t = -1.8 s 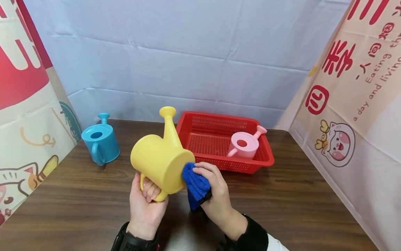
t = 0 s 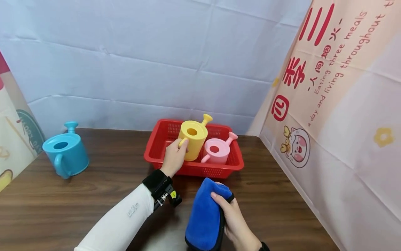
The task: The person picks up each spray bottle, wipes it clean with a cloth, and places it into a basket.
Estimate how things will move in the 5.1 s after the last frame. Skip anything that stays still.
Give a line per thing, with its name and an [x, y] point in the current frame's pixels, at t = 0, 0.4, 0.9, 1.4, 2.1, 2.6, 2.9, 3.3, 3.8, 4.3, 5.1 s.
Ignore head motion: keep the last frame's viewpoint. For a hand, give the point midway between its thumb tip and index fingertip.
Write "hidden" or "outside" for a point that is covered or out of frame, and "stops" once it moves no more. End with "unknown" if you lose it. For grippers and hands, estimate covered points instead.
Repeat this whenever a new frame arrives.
yellow watering can: [193, 139] [194, 143] [193, 147] stops
light blue watering can: [66, 154] [66, 154] [66, 154] [66, 154] [66, 154] [66, 154] [66, 154] [65, 152] [76, 157] [106, 162] [155, 156]
blue cloth with black trim: [206, 214] [208, 215] [205, 214] [202, 214] [200, 211] [198, 207] [198, 206] [198, 206] [196, 207] [191, 207] [167, 181]
left hand: [191, 144] [193, 147] [190, 150] [188, 157] [183, 154] [109, 144] [64, 154] [67, 162] [73, 161] [91, 168] [152, 178]
right hand: [216, 188] [217, 190] [214, 190] [211, 190] [210, 185] [210, 182] [210, 182] [210, 181] [207, 182] [200, 180] [169, 172]

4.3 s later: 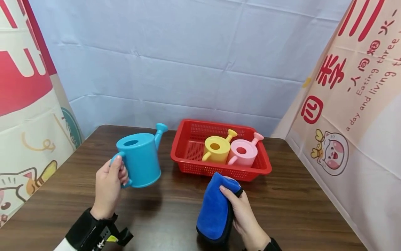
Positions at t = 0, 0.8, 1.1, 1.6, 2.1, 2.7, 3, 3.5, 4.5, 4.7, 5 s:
light blue watering can: [140, 160] [185, 156] [186, 156] [179, 151] [182, 152] [183, 159] [177, 156] [182, 160] [174, 163] [176, 164] [180, 178]
blue cloth with black trim: [216, 208] [195, 181] [192, 181] [183, 194] [186, 189] [189, 185] [183, 196] [188, 189] [184, 202] [185, 200] [196, 183]
left hand: [125, 165] [181, 178] [183, 177] [174, 165] [176, 169] [176, 171] [167, 164] [173, 172] [158, 166] [160, 168] [167, 176]
right hand: [226, 182] [197, 173] [194, 175] [186, 189] [189, 185] [193, 180] [186, 193] [191, 184] [186, 199] [188, 197] [198, 180]

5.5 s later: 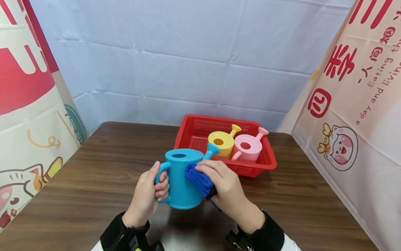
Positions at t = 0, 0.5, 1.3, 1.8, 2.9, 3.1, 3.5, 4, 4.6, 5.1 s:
light blue watering can: [183, 178] [174, 166] [184, 183] [171, 166] [180, 181] [174, 174] [170, 168] [184, 182] [181, 177] [175, 171]
blue cloth with black trim: [200, 181] [189, 202] [208, 178] [193, 201] [208, 186] [204, 191] [203, 194] [212, 179] [212, 184] [209, 190]
left hand: [165, 173] [152, 167] [163, 176] [147, 169] [155, 178] [149, 174] [146, 171] [160, 179] [156, 178] [147, 174]
right hand: [201, 177] [190, 199] [208, 171] [193, 197] [208, 176] [204, 180] [204, 183] [212, 165] [213, 168] [209, 181]

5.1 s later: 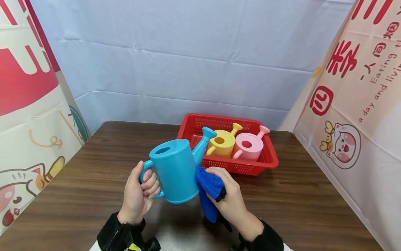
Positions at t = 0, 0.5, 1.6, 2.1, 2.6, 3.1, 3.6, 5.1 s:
light blue watering can: [175, 170] [179, 170] [185, 175] [180, 172] [177, 172] [180, 174] [179, 171] [180, 178]
blue cloth with black trim: [210, 189] [196, 203] [215, 180] [209, 185] [204, 184] [213, 174] [194, 196] [201, 185]
left hand: [148, 173] [154, 176] [171, 193] [178, 198] [179, 200] [181, 201] [179, 197] [185, 203]
right hand: [209, 180] [196, 197] [221, 167] [207, 180] [204, 181] [213, 167] [195, 192] [201, 184]

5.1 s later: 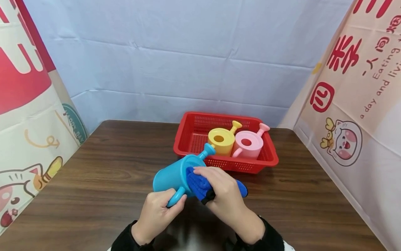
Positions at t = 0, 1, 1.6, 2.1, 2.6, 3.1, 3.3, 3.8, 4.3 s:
light blue watering can: [178, 178] [180, 181] [186, 184] [180, 180] [180, 181] [183, 187] [185, 188] [181, 189] [181, 183]
blue cloth with black trim: [200, 185] [207, 178] [211, 170] [200, 197] [199, 195] [210, 179] [216, 177] [202, 187] [201, 210]
left hand: [183, 203] [185, 209] [188, 213] [183, 210] [184, 211] [185, 215] [184, 216] [183, 216] [178, 212]
right hand: [200, 183] [209, 172] [212, 170] [199, 197] [199, 193] [212, 171] [217, 168] [203, 186] [197, 207]

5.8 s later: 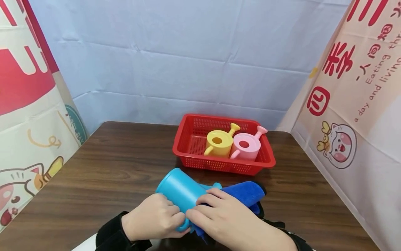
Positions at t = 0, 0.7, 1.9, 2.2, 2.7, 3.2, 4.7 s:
light blue watering can: [183, 193] [177, 186] [186, 194] [174, 174] [174, 175] [198, 200] [193, 198]
blue cloth with black trim: [242, 195] [228, 181] [184, 186] [191, 186] [188, 185] [177, 167] [187, 178]
left hand: [186, 228] [189, 224] [192, 214] [187, 204] [189, 204] [198, 227] [193, 222]
right hand: [197, 226] [187, 208] [187, 190] [192, 186] [190, 186] [179, 167] [189, 177]

